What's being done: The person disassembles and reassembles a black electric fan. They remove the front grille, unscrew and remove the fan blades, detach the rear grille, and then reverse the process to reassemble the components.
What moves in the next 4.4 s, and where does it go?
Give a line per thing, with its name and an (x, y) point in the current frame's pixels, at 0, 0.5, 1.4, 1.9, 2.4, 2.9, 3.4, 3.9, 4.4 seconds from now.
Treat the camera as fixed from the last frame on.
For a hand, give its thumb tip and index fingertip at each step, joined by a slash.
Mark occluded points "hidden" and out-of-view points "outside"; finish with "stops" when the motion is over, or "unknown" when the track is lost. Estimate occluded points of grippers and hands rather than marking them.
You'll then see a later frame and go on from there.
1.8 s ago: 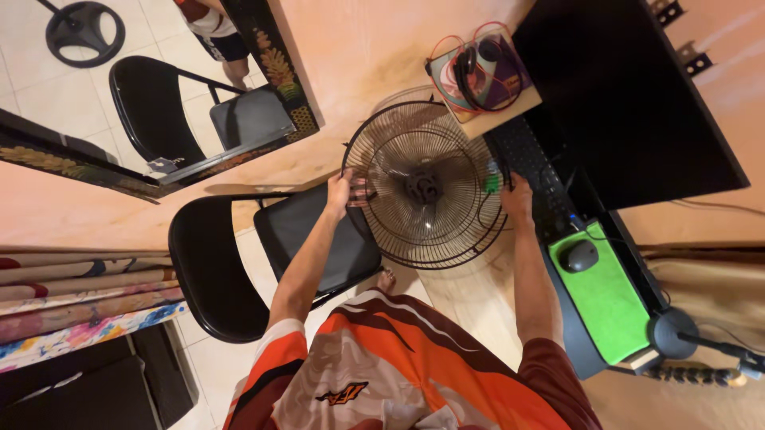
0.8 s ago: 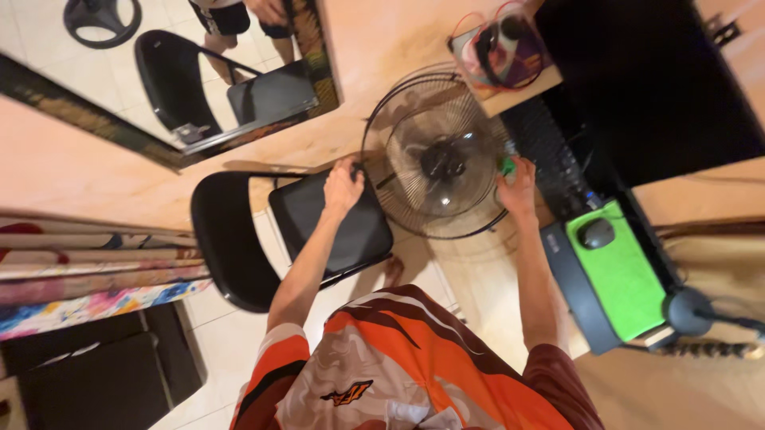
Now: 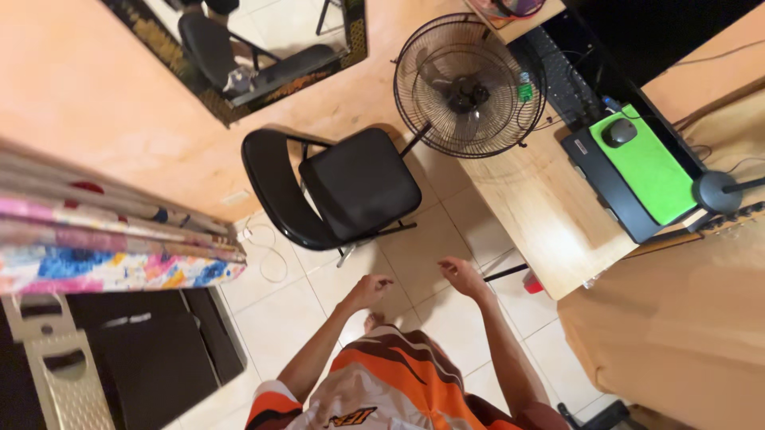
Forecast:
black wire rear fan grille: (467, 90) (467, 90) (436, 185) (451, 182) (447, 176) (413, 203) outside outside outside
black plastic grille lock nut: (480, 94) (480, 94) (480, 94) (480, 94) (462, 182) (428, 207) outside outside outside
left hand: (390, 286)/(393, 279) (409, 265)/(412, 259) (360, 202)/(346, 192) (367, 196)/(361, 179) (362, 190)/(357, 179) (321, 234)/(315, 224) outside outside outside
right hand: (440, 267)/(438, 260) (462, 260)/(460, 252) (495, 166)/(510, 147) (515, 163)/(519, 152) (516, 156)/(519, 151) (489, 148)/(492, 144) (248, 278)/(240, 262) outside outside

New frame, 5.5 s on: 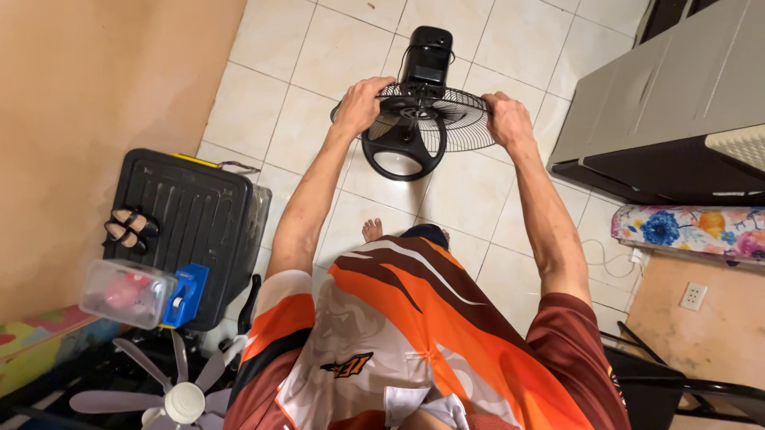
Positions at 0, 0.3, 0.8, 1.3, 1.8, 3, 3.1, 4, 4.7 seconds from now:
black wire rear fan grille: (415, 116) (413, 110) (415, 101) (415, 100) (419, 100) (419, 95) (421, 95) (424, 98) (427, 100)
black plastic grille lock nut: hidden hidden hidden hidden hidden hidden hidden (427, 151) (421, 129)
left hand: (371, 99)/(392, 78) (369, 90)/(391, 71) (371, 85)/(392, 67) (370, 85)/(390, 64) (386, 85)/(381, 51) (428, 88)/(431, 99) (430, 88)/(433, 99) stops
right hand: (493, 112)/(484, 98) (492, 104)/(484, 91) (492, 100)/(484, 87) (492, 96)/(484, 83) (495, 98)/(486, 86) (493, 94)/(489, 83) (490, 92)/(493, 84) (426, 131)/(421, 141) (423, 108)/(426, 120)

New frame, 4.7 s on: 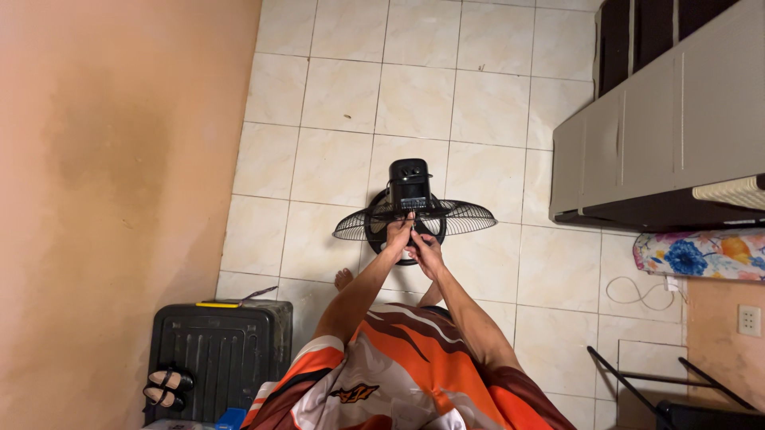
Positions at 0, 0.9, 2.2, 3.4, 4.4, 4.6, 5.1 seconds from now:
right hand: (412, 227)/(417, 230) (411, 217)/(411, 219) (418, 220)/(409, 219) (422, 214)/(405, 224) (406, 225)/(419, 220) stops

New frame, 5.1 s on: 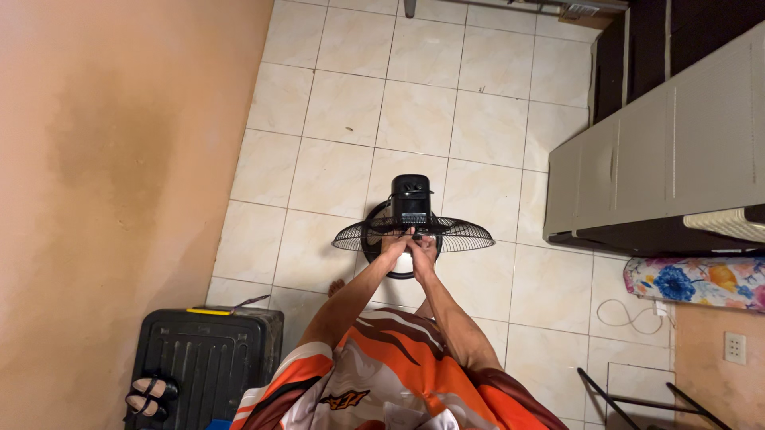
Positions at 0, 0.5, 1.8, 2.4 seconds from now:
right hand: (405, 230)/(418, 226) (420, 228)/(405, 226) (411, 228)/(405, 231) (410, 232)/(401, 233)

